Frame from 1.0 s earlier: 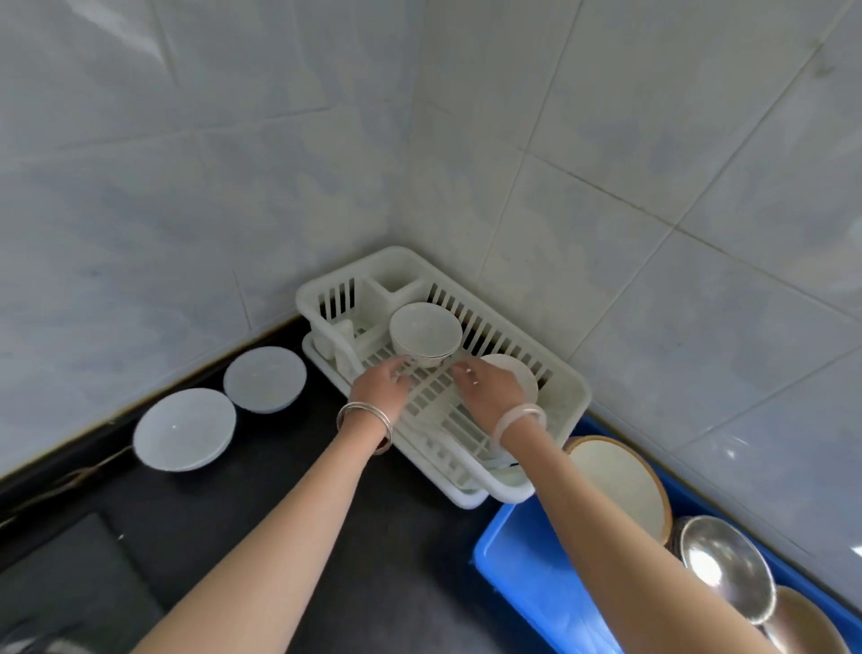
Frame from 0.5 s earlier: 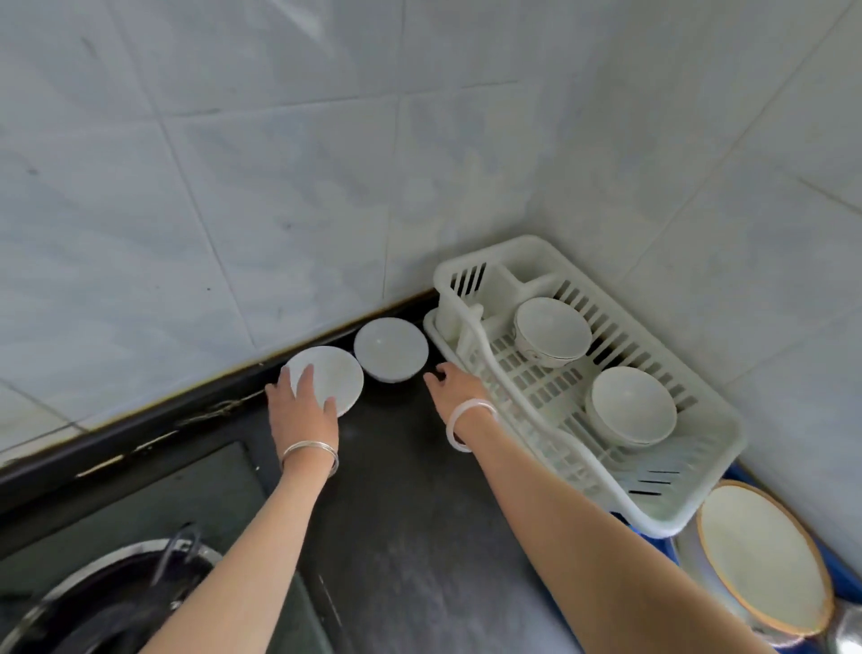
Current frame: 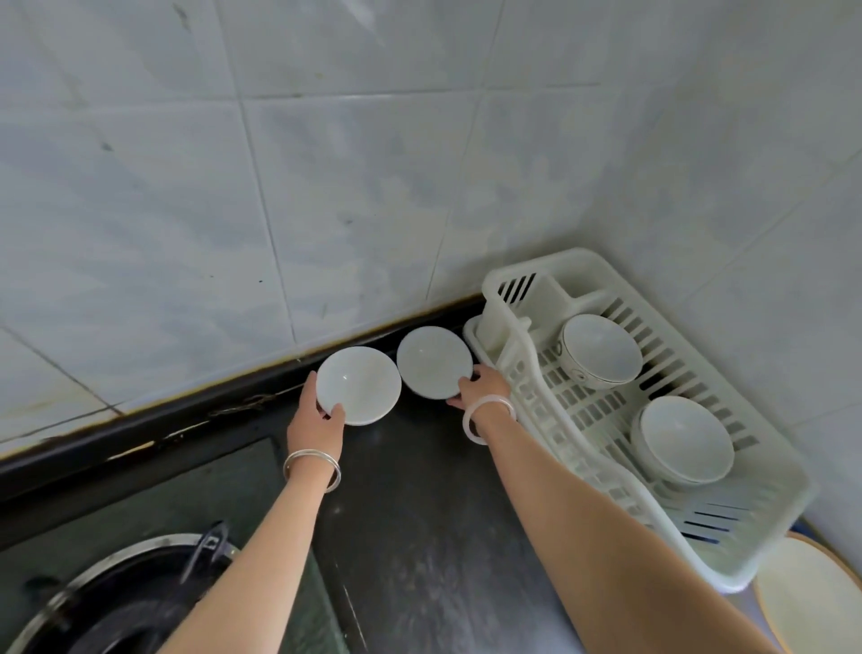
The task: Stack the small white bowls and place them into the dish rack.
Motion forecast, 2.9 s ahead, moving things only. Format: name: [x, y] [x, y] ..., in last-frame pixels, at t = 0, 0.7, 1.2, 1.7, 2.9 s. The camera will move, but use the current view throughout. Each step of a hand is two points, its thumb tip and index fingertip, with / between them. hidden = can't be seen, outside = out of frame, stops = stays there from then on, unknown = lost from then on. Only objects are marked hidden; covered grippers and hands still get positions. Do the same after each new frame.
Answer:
small white bowl: [358, 384] [356, 403] [359, 401] [431, 389] [597, 429]
small white bowl: [434, 361] [366, 372] [359, 378] [433, 365] [609, 413]
left hand: [336, 406]/[312, 372] [317, 381]/[324, 380] [323, 396]/[322, 375] [387, 365]/[395, 348] [565, 395]/[571, 388]
right hand: [460, 383]/[462, 371] [407, 371]/[402, 359] [395, 382]/[393, 360] [470, 382]/[471, 348] [622, 448]/[629, 433]

